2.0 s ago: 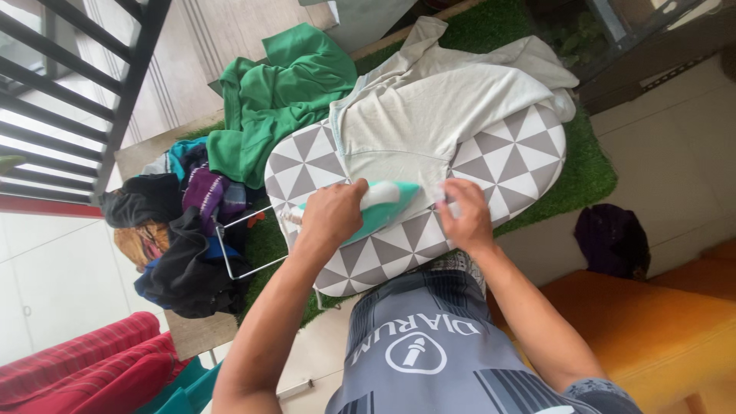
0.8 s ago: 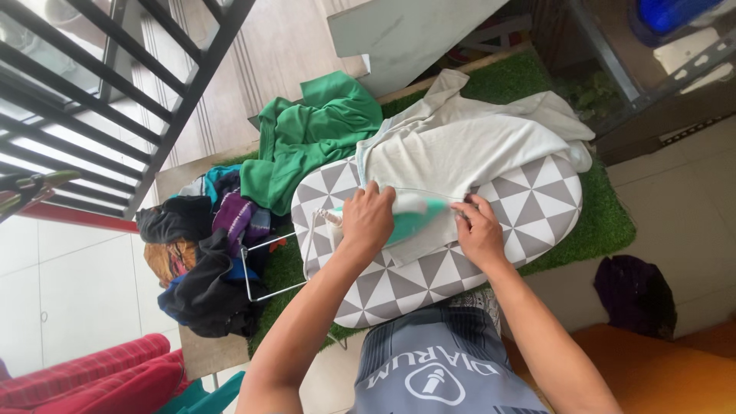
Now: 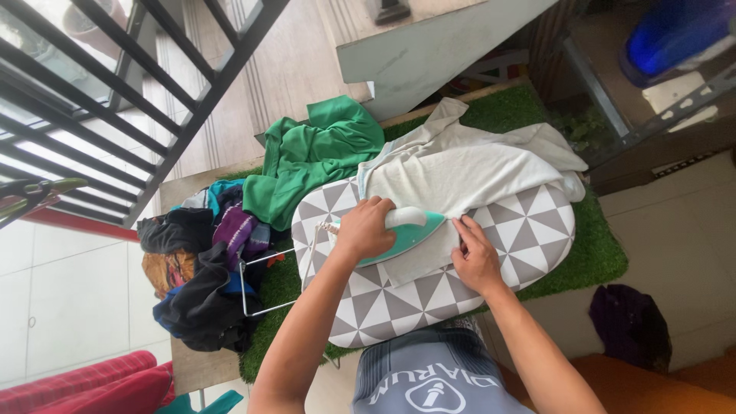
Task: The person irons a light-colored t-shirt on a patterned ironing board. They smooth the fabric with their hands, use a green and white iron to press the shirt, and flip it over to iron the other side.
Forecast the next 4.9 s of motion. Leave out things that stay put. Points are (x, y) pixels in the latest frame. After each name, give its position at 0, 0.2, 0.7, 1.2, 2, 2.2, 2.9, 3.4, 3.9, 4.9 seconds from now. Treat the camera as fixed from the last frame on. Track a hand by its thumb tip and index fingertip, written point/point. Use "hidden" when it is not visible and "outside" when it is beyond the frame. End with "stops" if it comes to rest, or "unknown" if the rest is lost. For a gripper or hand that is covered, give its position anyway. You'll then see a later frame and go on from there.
green and white iron: (392, 231) (394, 232) (401, 242) (390, 231) (392, 236) (396, 242) (386, 248) (368, 236) (399, 245) (359, 237)
left hand: (388, 233)/(390, 213) (392, 236)/(392, 212) (389, 234)/(399, 227) (377, 221)/(381, 220) (375, 232)/(381, 228) (377, 235)/(384, 231) (363, 232)/(368, 228) (358, 222)/(361, 222) (378, 225)/(379, 224) (344, 225)/(347, 225)
right hand: (455, 249)/(454, 219) (459, 250)/(451, 225) (461, 257)/(456, 225) (454, 258)/(456, 222) (467, 243)/(463, 220) (465, 235)/(463, 228) (466, 225)/(469, 235) (466, 226)/(468, 238) (468, 226)/(470, 239) (472, 229)/(472, 239)

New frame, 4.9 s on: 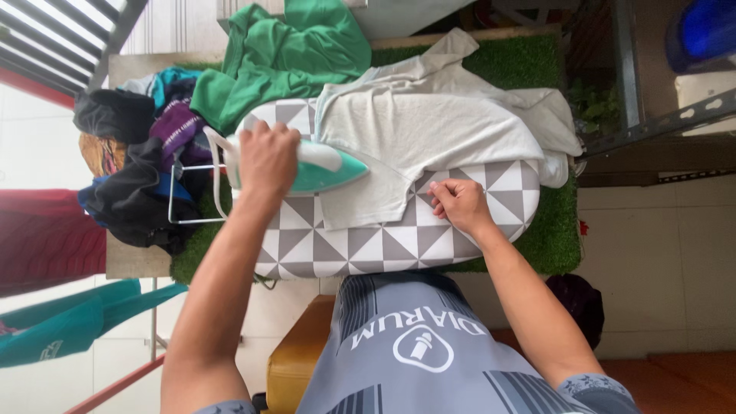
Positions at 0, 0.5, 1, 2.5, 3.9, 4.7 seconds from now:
green and white iron: (306, 164) (335, 180) (344, 179) (302, 176) (353, 179) (354, 199)
left hand: (291, 147)/(295, 148) (316, 157)/(319, 157) (329, 168)/(335, 168) (284, 159)/(289, 160) (336, 169)/(341, 169) (341, 182)/(346, 186)
right hand: (431, 184)/(429, 195) (429, 186)/(427, 193) (421, 171)/(423, 183) (428, 173)/(429, 182) (432, 172)/(432, 180) (435, 172)/(434, 179)

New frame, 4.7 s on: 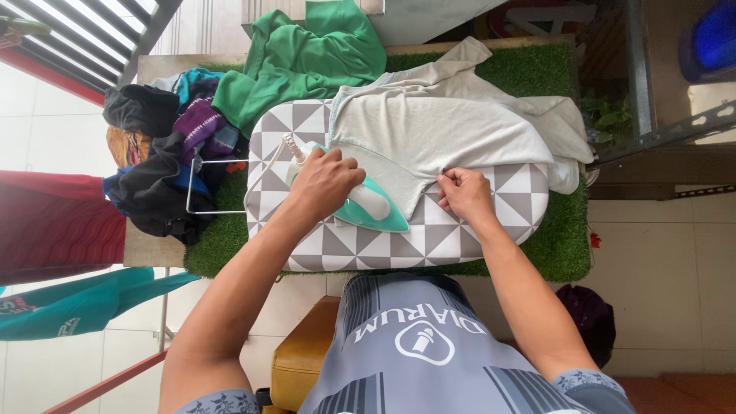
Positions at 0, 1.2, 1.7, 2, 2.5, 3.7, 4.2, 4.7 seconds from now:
green and white iron: (358, 198) (394, 195) (391, 191) (393, 196) (392, 192) (379, 197) (387, 196) (349, 177)
light-colored t-shirt: (449, 125) (452, 123) (453, 128) (450, 131) (448, 129) (420, 129) stops
left hand: (346, 180)/(350, 184) (387, 177)/(389, 176) (388, 175)/(392, 175) (381, 180)/(390, 172) (377, 185)/(389, 172) (400, 202)/(391, 179) (412, 200)/(399, 181) (369, 178)/(354, 164)
right hand: (439, 176)/(438, 182) (439, 178)/(439, 185) (439, 180)/(439, 188) (439, 181)/(439, 187) (442, 182)/(442, 187) (345, 252)/(355, 224) (340, 253)/(345, 224) (345, 253)/(348, 228)

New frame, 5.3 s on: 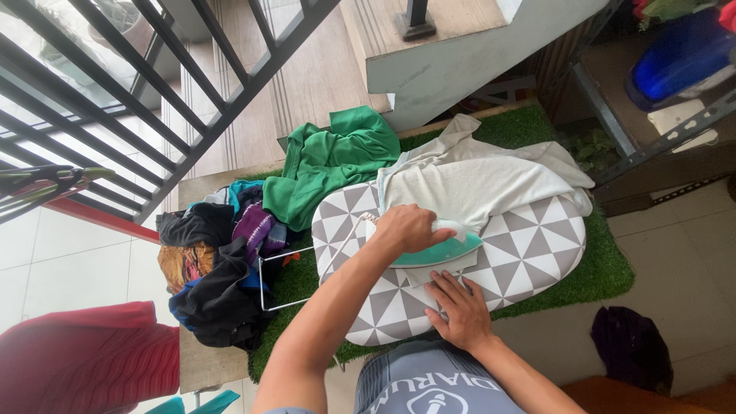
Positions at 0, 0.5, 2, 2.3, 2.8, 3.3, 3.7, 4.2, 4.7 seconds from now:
green and white iron: (428, 243) (436, 241) (430, 252) (411, 260) (391, 270) (431, 266) (412, 244) (431, 239) (441, 238)
left hand: (453, 234)/(426, 229) (461, 232)/(434, 226) (453, 246)/(423, 242) (434, 251)/(404, 254) (395, 277)/(387, 271) (439, 264)/(427, 261) (427, 234)/(418, 235) (441, 225)/(434, 224) (450, 226)/(445, 227)
right hand: (428, 310)/(429, 284) (433, 296)/(438, 268) (447, 297)/(450, 274) (452, 299)/(454, 275) (460, 274)/(455, 252) (479, 271)/(461, 255) (497, 256)/(488, 246) (514, 225)/(507, 218) (518, 222)/(509, 215)

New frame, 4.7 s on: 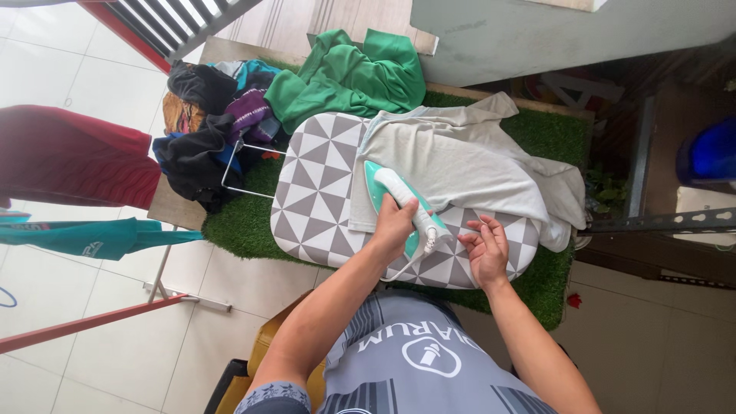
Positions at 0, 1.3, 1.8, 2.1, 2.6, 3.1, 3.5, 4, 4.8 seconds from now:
green and white iron: (399, 205) (378, 202) (355, 188) (365, 202) (372, 214) (365, 226) (367, 225) (367, 228) (373, 233)
left hand: (412, 198)/(410, 197) (391, 194)/(383, 191) (338, 219)/(350, 192) (350, 205)/(365, 191) (361, 205)/(375, 201) (354, 228)/(374, 212) (367, 232)/(374, 211) (372, 233)/(381, 214) (377, 239)/(385, 221)
right hand: (484, 227)/(481, 218) (478, 237)/(473, 230) (469, 238)/(473, 230) (442, 239)/(449, 233) (444, 248)/(458, 244) (442, 247)/(457, 242) (443, 248)/(456, 242) (440, 254)/(447, 247) (446, 259)/(461, 247)

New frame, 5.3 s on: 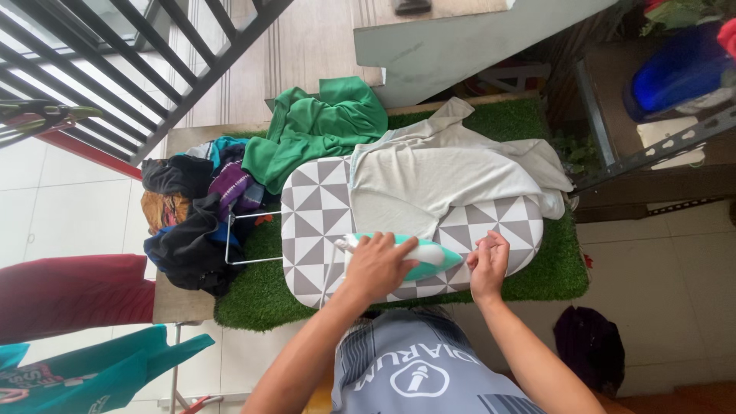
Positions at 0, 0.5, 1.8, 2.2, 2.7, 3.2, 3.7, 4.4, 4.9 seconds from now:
green and white iron: (407, 255) (347, 257) (356, 196) (387, 210) (388, 218) (385, 216) (388, 217) (370, 214) (374, 220)
left hand: (416, 261)/(414, 239) (344, 259)/(342, 239) (357, 208)/(349, 191) (377, 199)/(383, 194) (379, 205)/(385, 202) (377, 198)/(383, 194) (379, 201)/(383, 199) (366, 200)/(370, 196) (366, 205)/(371, 200)
right hand: (484, 243)/(487, 233) (483, 242)/(484, 233) (400, 270)/(406, 245) (403, 270)/(408, 252) (407, 277)/(408, 260) (412, 276)/(410, 263) stops

